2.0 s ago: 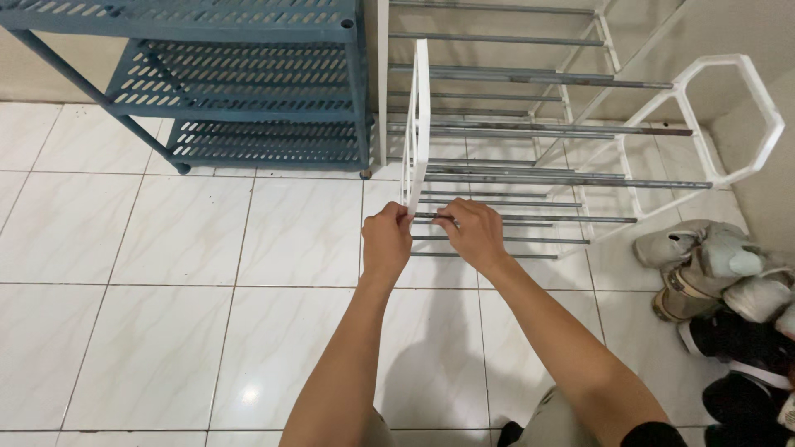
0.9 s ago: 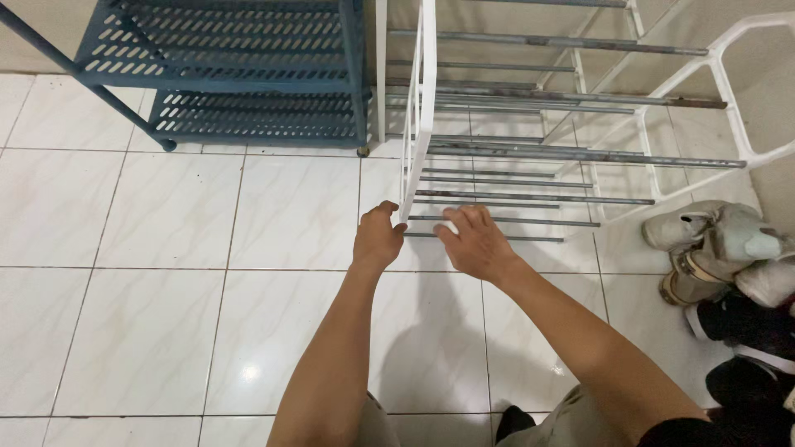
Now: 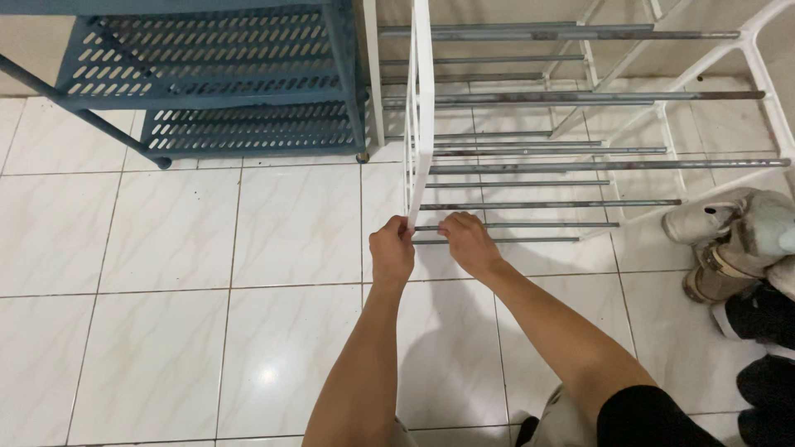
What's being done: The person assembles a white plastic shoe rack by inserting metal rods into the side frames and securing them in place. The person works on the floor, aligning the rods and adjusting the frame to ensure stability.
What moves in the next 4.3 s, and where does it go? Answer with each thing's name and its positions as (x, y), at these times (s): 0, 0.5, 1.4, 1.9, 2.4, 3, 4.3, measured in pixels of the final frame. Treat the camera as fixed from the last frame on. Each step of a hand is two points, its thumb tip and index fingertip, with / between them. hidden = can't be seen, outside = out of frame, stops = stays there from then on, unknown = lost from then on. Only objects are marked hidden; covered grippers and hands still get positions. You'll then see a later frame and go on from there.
left hand: (409, 230)/(409, 224) (411, 231)/(409, 226) (417, 219)/(408, 200) (417, 208)/(412, 193) (412, 207)/(409, 198) (417, 206)/(411, 192) (426, 170)/(419, 161)
right hand: (445, 231)/(444, 232) (443, 231)/(447, 233) (478, 225)/(478, 207) (454, 209)/(459, 203) (447, 213)/(457, 210) (454, 208)/(454, 209) (457, 166)/(468, 164)

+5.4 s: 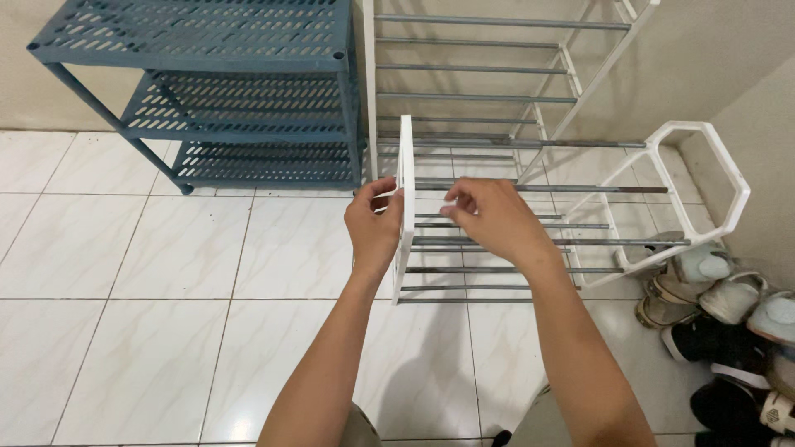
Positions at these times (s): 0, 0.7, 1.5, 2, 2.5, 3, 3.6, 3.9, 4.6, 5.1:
small white shoe rack with metal rods: (534, 221) (529, 219) (526, 223) (533, 214) (534, 203) (533, 215) (548, 218) (551, 219) (449, 214) (407, 207)
left hand: (400, 191)/(395, 182) (404, 191)/(405, 183) (384, 179)/(386, 179) (410, 159)/(402, 144) (411, 158)/(404, 142) (399, 155)/(398, 143) (526, 217)/(529, 191) (534, 248)/(517, 195) (463, 235)/(426, 184) (471, 228)/(459, 189)
right hand: (444, 210)/(452, 205) (449, 191)/(455, 193) (454, 162)/(458, 162) (434, 146)/(437, 143) (445, 145)/(440, 148) (438, 153)/(436, 129) (560, 201)/(565, 175) (604, 203)/(609, 184) (508, 195)/(511, 176) (480, 180)/(468, 170)

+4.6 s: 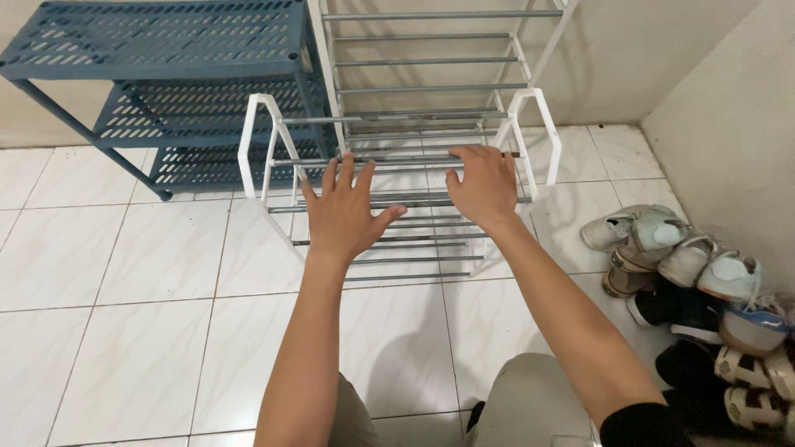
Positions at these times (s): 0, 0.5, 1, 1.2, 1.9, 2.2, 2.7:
small white shoe rack with metal rods: (395, 194) (354, 189) (351, 187) (353, 187) (357, 182) (359, 183) (355, 190)
left hand: (406, 211)/(369, 166) (414, 204)/(399, 168) (413, 204)/(403, 182) (419, 202)/(409, 192) (433, 200)/(415, 205) (432, 200)/(411, 205) (433, 226)/(427, 232)
right hand: (450, 172)/(452, 155) (420, 159)/(408, 150) (532, 147)/(533, 141) (505, 168)/(490, 167) (493, 148)/(462, 160) (492, 151)/(460, 162) (498, 181)/(483, 185)

